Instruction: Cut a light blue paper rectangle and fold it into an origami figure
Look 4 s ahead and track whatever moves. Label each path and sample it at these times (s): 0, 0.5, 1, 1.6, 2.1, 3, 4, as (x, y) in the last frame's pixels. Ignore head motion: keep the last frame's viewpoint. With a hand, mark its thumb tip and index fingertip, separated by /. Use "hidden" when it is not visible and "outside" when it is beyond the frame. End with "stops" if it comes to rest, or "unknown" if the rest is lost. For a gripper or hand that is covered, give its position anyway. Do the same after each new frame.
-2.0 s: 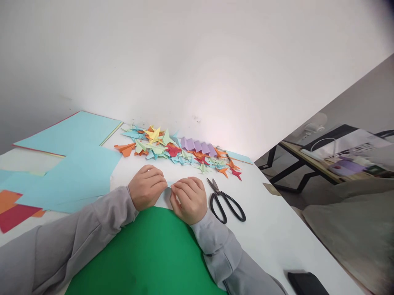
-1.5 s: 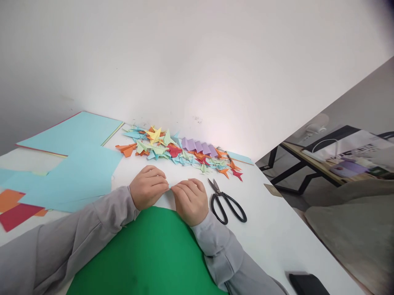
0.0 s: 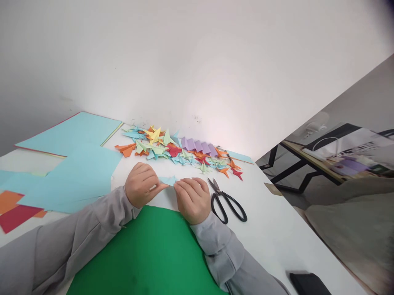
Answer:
left hand: (168, 185)/(158, 188) (167, 176)/(164, 186) (166, 173)/(165, 176) (167, 184)/(168, 171) (164, 179)/(169, 173) (166, 178)/(168, 178) (165, 179)/(171, 173)
right hand: (178, 188)/(172, 187) (172, 191)/(172, 185) (179, 180)/(179, 180) (180, 179)/(182, 175) (175, 184)/(176, 178) (176, 183)/(178, 179) (177, 182)/(177, 180)

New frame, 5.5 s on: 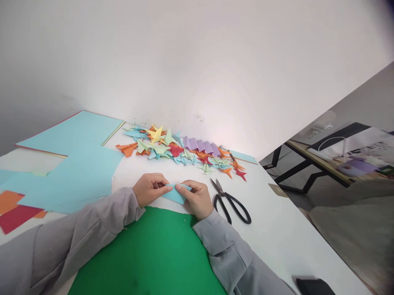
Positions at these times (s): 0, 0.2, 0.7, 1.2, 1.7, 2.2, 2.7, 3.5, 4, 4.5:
small light blue folded paper: (175, 194) (174, 197) (174, 196) (174, 188) (174, 187) (174, 188) (175, 188) stops
left hand: (171, 186)/(170, 191) (172, 188)/(171, 195) (172, 186)/(170, 193) (170, 183)/(168, 188) (173, 189)/(171, 186) (172, 180)/(172, 180) (173, 183)/(166, 193) (175, 189)/(166, 196) (169, 177)/(160, 192) (174, 192)/(166, 197)
right hand: (175, 186)/(177, 191) (170, 190)/(173, 191) (176, 183)/(180, 191) (171, 191)/(173, 190) (170, 191)/(172, 193) (171, 190)/(174, 202) (173, 190)/(175, 202) (174, 188)/(181, 204) (173, 190)/(180, 206) (171, 193)/(177, 208)

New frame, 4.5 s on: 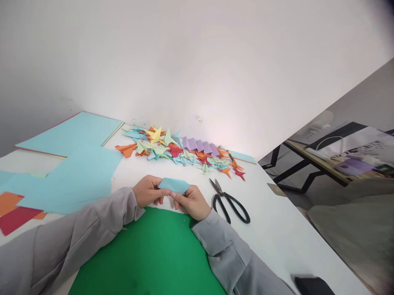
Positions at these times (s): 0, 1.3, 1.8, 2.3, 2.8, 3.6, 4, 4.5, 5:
small light blue folded paper: (174, 185) (170, 189) (173, 202) (173, 197) (171, 188) (175, 184) (173, 185) (171, 188) (171, 191)
left hand: (173, 193)/(165, 197) (167, 178)/(159, 192) (172, 188)/(162, 203) (168, 188)/(164, 197) (169, 180)/(165, 188) (171, 184)/(174, 185) (170, 182)/(173, 186) (170, 187)/(172, 187) (170, 189)/(171, 194)
right hand: (170, 193)/(176, 208) (174, 187)/(174, 200) (171, 192)/(171, 197) (176, 186)/(180, 193) (172, 190)/(174, 188) (176, 184)/(167, 180) (178, 183)/(171, 185) (172, 189)/(172, 187) (170, 192)/(172, 193)

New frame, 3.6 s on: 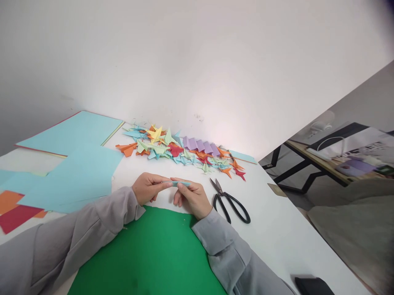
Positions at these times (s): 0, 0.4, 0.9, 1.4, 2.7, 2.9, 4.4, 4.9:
small light blue folded paper: (175, 184) (174, 184) (171, 187) (171, 191) (174, 190) (176, 192) (175, 182) (176, 184)
left hand: (172, 184)/(174, 184) (170, 182)/(173, 186) (171, 186)/(172, 186) (171, 188)/(172, 193) (171, 189)/(170, 192) (171, 190)/(169, 193) (161, 172)/(168, 169) (163, 180)/(171, 172)
right hand: (176, 184)/(167, 179) (178, 182)/(172, 184) (173, 188)/(172, 187) (171, 192)/(172, 193) (170, 193)/(171, 190) (170, 194)/(171, 193) (185, 178)/(185, 178) (186, 177)/(186, 177)

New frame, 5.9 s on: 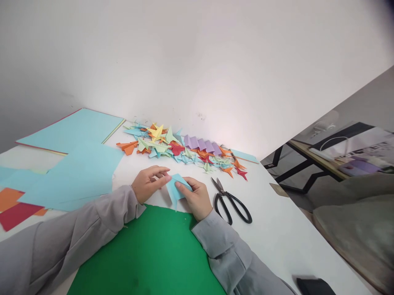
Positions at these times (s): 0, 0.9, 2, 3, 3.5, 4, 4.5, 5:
small light blue folded paper: (176, 189) (165, 193) (168, 195) (166, 198) stops
left hand: (170, 178)/(172, 172) (165, 179)/(170, 172) (162, 183)/(165, 187) (163, 185)/(162, 188) (163, 186)/(162, 187) (163, 186)/(162, 187) (162, 185)/(162, 188) (163, 186)/(165, 186)
right hand: (176, 183)/(173, 181) (171, 192)/(169, 189) (177, 188)/(174, 183) (175, 192)/(170, 191) stops

